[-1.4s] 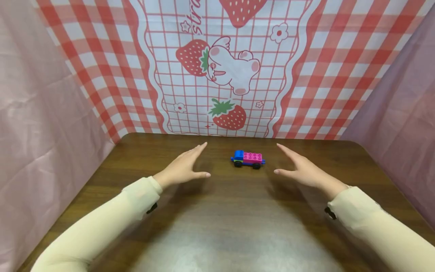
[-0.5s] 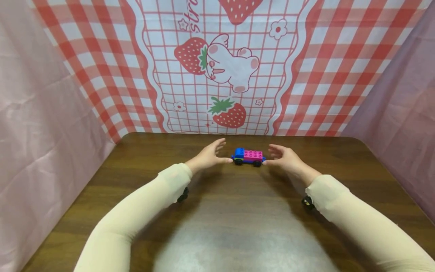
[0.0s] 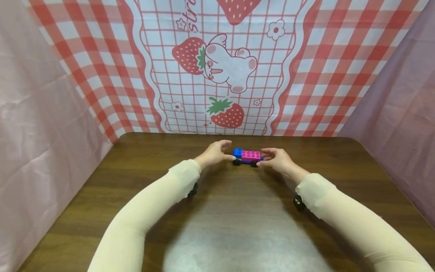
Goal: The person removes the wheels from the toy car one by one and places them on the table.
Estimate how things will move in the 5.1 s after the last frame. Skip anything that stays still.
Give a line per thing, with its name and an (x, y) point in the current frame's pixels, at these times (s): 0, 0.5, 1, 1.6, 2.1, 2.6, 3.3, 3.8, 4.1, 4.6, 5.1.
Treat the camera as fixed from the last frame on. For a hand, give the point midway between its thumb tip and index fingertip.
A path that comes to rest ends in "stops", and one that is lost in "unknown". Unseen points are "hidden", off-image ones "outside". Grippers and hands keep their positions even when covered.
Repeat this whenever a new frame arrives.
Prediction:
pink and blue toy car: (247, 156) (246, 157) (244, 157) (242, 150) (240, 149) (234, 147) (224, 147) stops
black toy wheel: (255, 164) (254, 165) (252, 165) (252, 157) (250, 155) (246, 153) (237, 153) (237, 151) (238, 149) (235, 144) (235, 143)
black toy wheel: (237, 162) (236, 163) (234, 163) (233, 157) (230, 158) (224, 157) (213, 160) (215, 161) stops
left hand: (237, 150) (239, 155) (237, 153) (235, 147) (232, 148) (225, 147) (228, 144) (234, 143) (235, 142) (232, 139) (232, 139)
right hand: (262, 156) (261, 158) (260, 157) (259, 149) (257, 145) (251, 143) (240, 142) (239, 139) (240, 138) (243, 138) (239, 145)

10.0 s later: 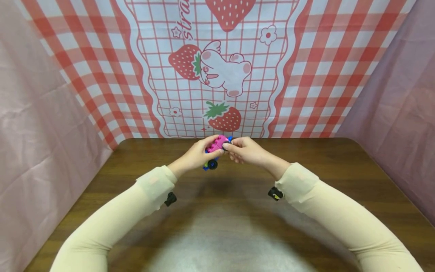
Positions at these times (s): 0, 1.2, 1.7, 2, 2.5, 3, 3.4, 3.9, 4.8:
pink and blue toy car: (216, 149) (217, 153) (214, 153) (213, 152) (213, 151) (212, 153) (211, 154) stops
black toy wheel: (226, 146) (226, 148) (225, 145) (225, 142) (227, 139) (234, 139) (240, 141) (247, 144) (259, 147)
left hand: (226, 143) (227, 147) (225, 147) (223, 143) (224, 145) (223, 149) (220, 151) (218, 148) (217, 147)
right hand: (230, 150) (229, 152) (227, 149) (228, 146) (230, 143) (237, 143) (242, 144) (251, 146) (263, 149)

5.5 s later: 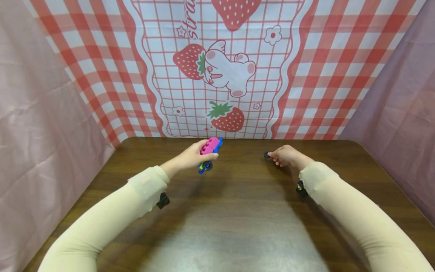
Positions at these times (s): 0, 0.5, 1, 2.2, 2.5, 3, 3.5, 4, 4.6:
pink and blue toy car: (211, 152) (212, 152) (212, 152) (219, 154) stops
black toy wheel: (268, 155) (265, 159) (263, 162) hidden hidden (263, 163) stops
black toy wheel: (208, 165) (209, 166) (210, 165) (222, 166) (222, 167) (220, 166) (220, 163) (220, 161) (222, 165)
left hand: (220, 149) (221, 148) (221, 147) (225, 144) (226, 145) (225, 144) (225, 148) (226, 152) (227, 156)
right hand: (272, 156) (270, 160) (270, 160) (229, 166) stops

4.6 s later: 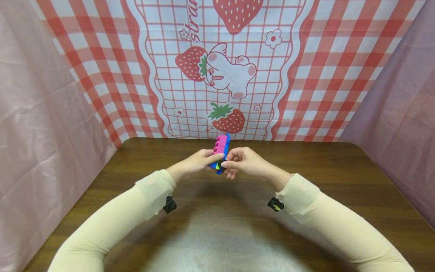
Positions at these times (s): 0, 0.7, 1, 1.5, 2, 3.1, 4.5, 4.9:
black toy wheel: (222, 165) (221, 165) (220, 165) (223, 157) (225, 155) (239, 151) (262, 154) (269, 156)
right hand: (228, 165) (226, 169) (224, 168) (227, 162) (231, 156) (244, 149) (268, 151) (274, 154)

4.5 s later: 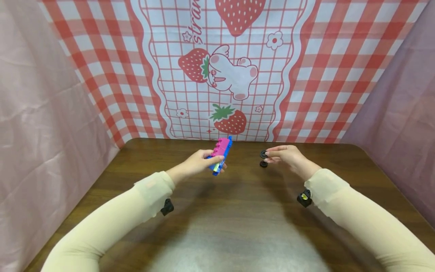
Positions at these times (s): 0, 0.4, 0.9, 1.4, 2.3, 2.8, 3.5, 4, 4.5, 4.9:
pink and blue toy car: (220, 155) (218, 154) (218, 155) (219, 151) (221, 155) (226, 154) (226, 154) (226, 155) (229, 164) (229, 163)
black toy wheel: (264, 154) (270, 156) (274, 162) (274, 164) (273, 164) (273, 164) hidden hidden hidden hidden
right hand: (270, 152) (275, 155) (278, 160) (280, 162) (281, 156) (264, 146) (235, 149) (235, 149) (237, 154) (235, 154)

